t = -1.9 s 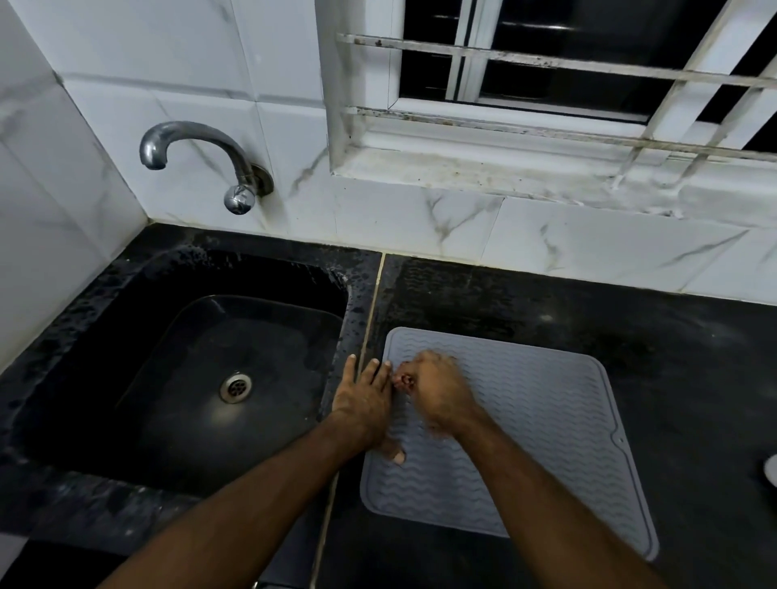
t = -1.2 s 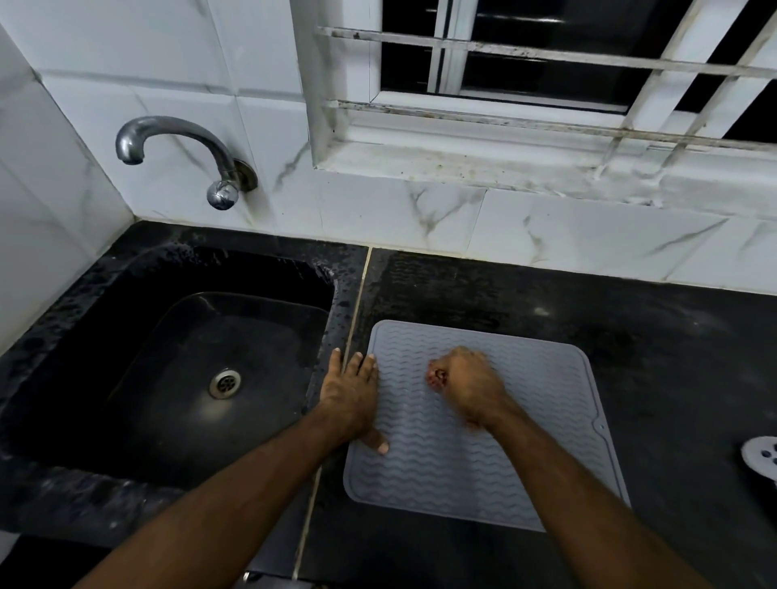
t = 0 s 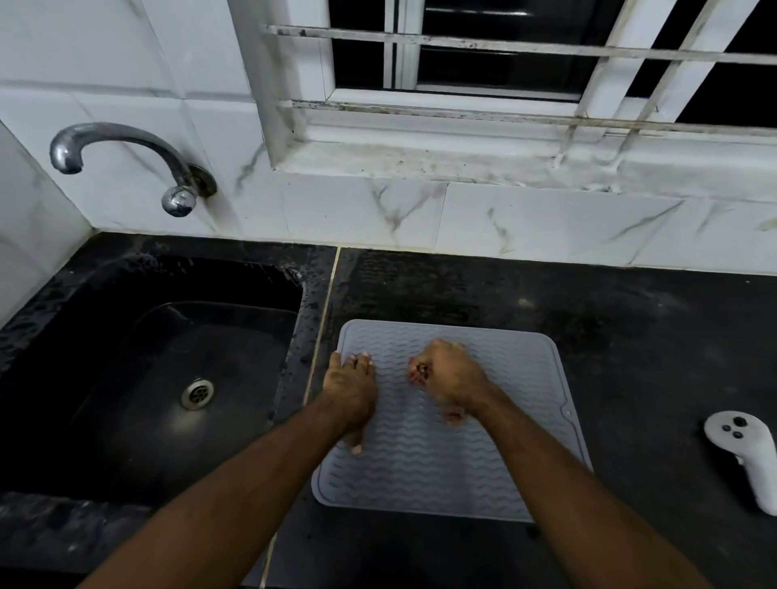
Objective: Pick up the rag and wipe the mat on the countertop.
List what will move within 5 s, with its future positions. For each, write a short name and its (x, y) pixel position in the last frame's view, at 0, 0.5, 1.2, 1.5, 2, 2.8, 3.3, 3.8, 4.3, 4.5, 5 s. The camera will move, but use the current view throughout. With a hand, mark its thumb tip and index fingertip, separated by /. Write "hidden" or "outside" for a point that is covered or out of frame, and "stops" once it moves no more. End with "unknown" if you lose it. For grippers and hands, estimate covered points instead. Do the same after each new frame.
red checkered rag: (422, 375) (428, 377) (467, 382) (490, 379) (526, 402) (482, 417) (481, 416) (469, 416) (476, 420) (530, 420) (483, 422)
left hand: (354, 436)/(368, 351) (398, 452)/(385, 355) (398, 452)/(386, 355) (395, 452)/(385, 356) (398, 454)/(388, 356) stops
right hand: (422, 379)/(421, 364) (434, 388)/(422, 359) (470, 392)/(461, 365) (494, 377)/(487, 373) (525, 393)/(531, 374) (486, 411)/(491, 390) (486, 401)/(488, 387) (475, 405)/(478, 386) (478, 407)/(482, 392) (522, 408)/(541, 398) (477, 423)/(486, 394)

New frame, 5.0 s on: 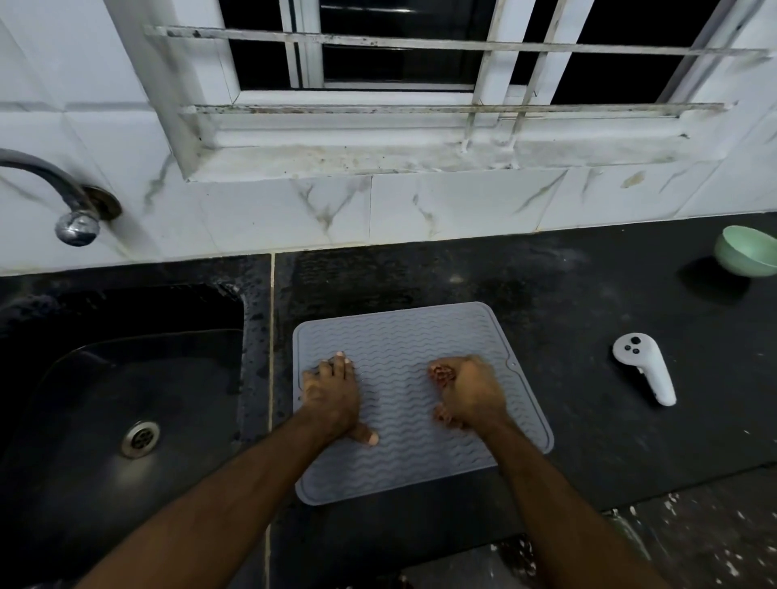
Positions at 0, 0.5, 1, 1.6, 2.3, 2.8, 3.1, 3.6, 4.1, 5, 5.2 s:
red checkered rag: (443, 390) (448, 389) (491, 387) (492, 384) (427, 395) (413, 396) (427, 401) (414, 399) (380, 405) (345, 429) (362, 428)
left hand: (378, 439)/(344, 353) (377, 440)/(343, 354) (376, 441)/(343, 353) (377, 440)/(346, 351) (378, 439)/(345, 350) (378, 440)/(344, 352) (378, 440)/(346, 353) (347, 462)/(333, 366) (339, 468)/(325, 368) (336, 466)/(318, 367) (333, 467)/(317, 368)
right hand: (439, 392)/(441, 365) (441, 402)/(445, 368) (485, 390)/(490, 365) (485, 379)/(489, 362) (426, 397)/(427, 376) (408, 393)/(403, 374) (427, 408)/(416, 381) (409, 396)/(403, 384) (373, 401)/(367, 387) (337, 421)/(330, 403) (354, 416)/(345, 400)

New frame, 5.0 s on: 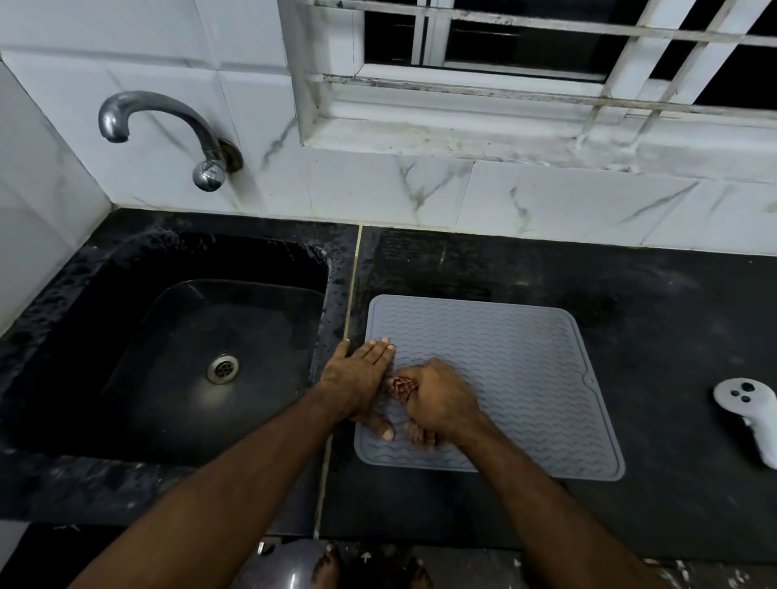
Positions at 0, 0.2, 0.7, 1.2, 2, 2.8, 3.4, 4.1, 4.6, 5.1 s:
red checkered rag: (408, 403) (424, 407) (502, 412) (598, 421) (396, 431) (536, 432) (583, 426) (404, 450) (513, 451) (592, 442)
left hand: (394, 435)/(391, 340) (391, 436)/(389, 340) (388, 436)/(386, 340) (392, 438)/(391, 343) (383, 438)/(388, 349) (384, 442)/(384, 349) (390, 442)/(391, 350) (365, 442)/(385, 360) (362, 450)/(381, 361) (366, 453)/(388, 363)
right hand: (402, 394)/(397, 376) (419, 393)/(411, 376) (497, 401)/(484, 387) (589, 399)/(585, 393) (391, 425)/(386, 399) (534, 426)/(515, 405) (583, 415)/(575, 401) (395, 447)/(391, 422) (502, 440)/(489, 418) (589, 439)/(579, 419)

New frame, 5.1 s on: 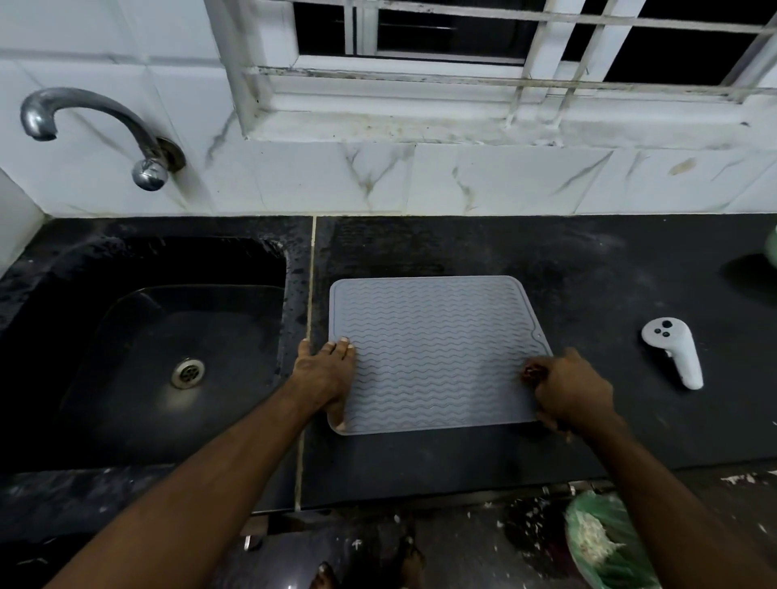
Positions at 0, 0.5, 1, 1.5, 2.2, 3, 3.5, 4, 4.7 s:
red checkered rag: (537, 383) (375, 422) (379, 427) (396, 419) (521, 403) (568, 409) (549, 408) (457, 340) (353, 287)
left hand: (334, 424)/(348, 339) (326, 417)/(343, 338) (333, 407)/(343, 336) (324, 418)/(349, 344) (332, 409)/(351, 342) (341, 395)/(363, 346) (392, 417)/(396, 331) (396, 355)/(362, 300) (379, 318)/(342, 280)
right hand: (533, 380)/(524, 365) (380, 445)/(361, 398) (375, 445)/(367, 403) (393, 417)/(376, 399) (498, 397)/(499, 392) (574, 403)/(541, 392) (548, 407)/(538, 410) (459, 329)/(432, 321) (356, 275)/(341, 275)

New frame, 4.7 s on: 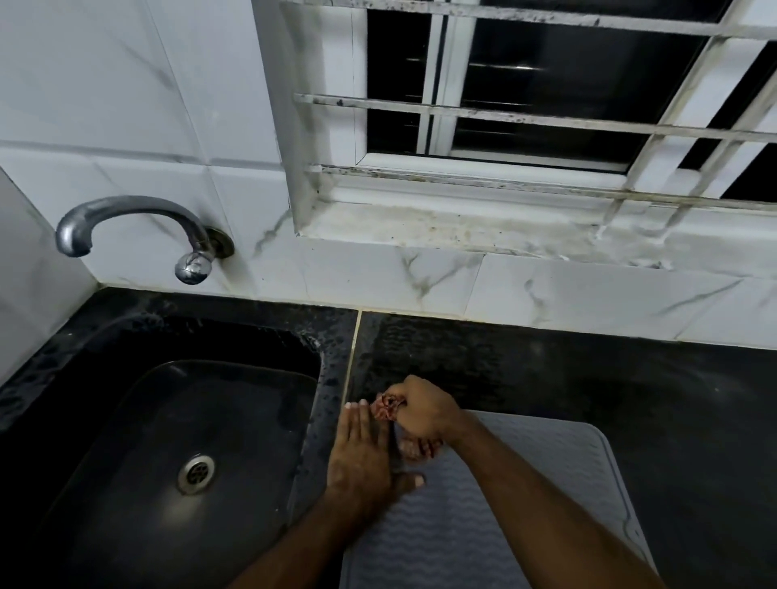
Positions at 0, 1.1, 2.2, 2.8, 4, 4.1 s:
red checkered rag: (398, 420) (395, 418) (410, 420) (434, 424) (551, 441) (561, 442)
left hand: (425, 473)/(386, 405) (423, 470)/(382, 406) (425, 471)/(385, 401) (427, 470)/(403, 399) stops
right hand: (403, 409)/(385, 400) (387, 410)/(381, 402) (407, 416)/(395, 399) (428, 416)/(413, 398) (543, 433)/(533, 420) (557, 435)/(541, 417)

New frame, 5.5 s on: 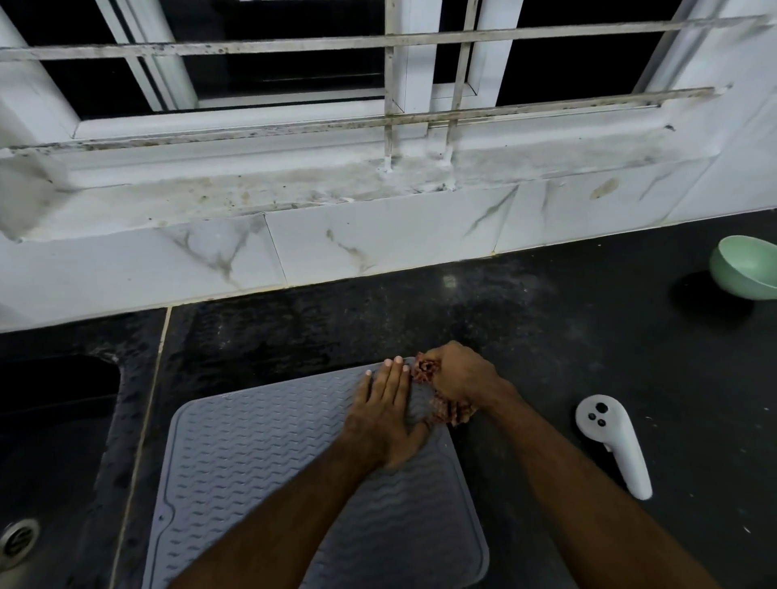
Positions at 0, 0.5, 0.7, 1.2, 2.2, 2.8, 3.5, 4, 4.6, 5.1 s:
red checkered rag: (436, 386) (442, 399) (445, 410) (454, 439) (460, 464) (456, 475) (476, 532) (486, 575) outside outside
left hand: (429, 417)/(405, 365) (446, 440)/(409, 365) (457, 451)/(412, 364) (454, 472)/(413, 365) (443, 465)/(414, 367) (444, 423)/(413, 364) (451, 434)/(425, 378) (469, 474)/(438, 397) (476, 544)/(454, 432) (470, 562)/(457, 443)
right hand: (423, 371)/(416, 367) (432, 382)/(431, 374) (426, 389)/(429, 390) (434, 418)/(446, 417) (454, 463)/(441, 441) (449, 486)/(440, 447) (473, 542)/(457, 495) outside/(472, 539) outside/(470, 568) outside

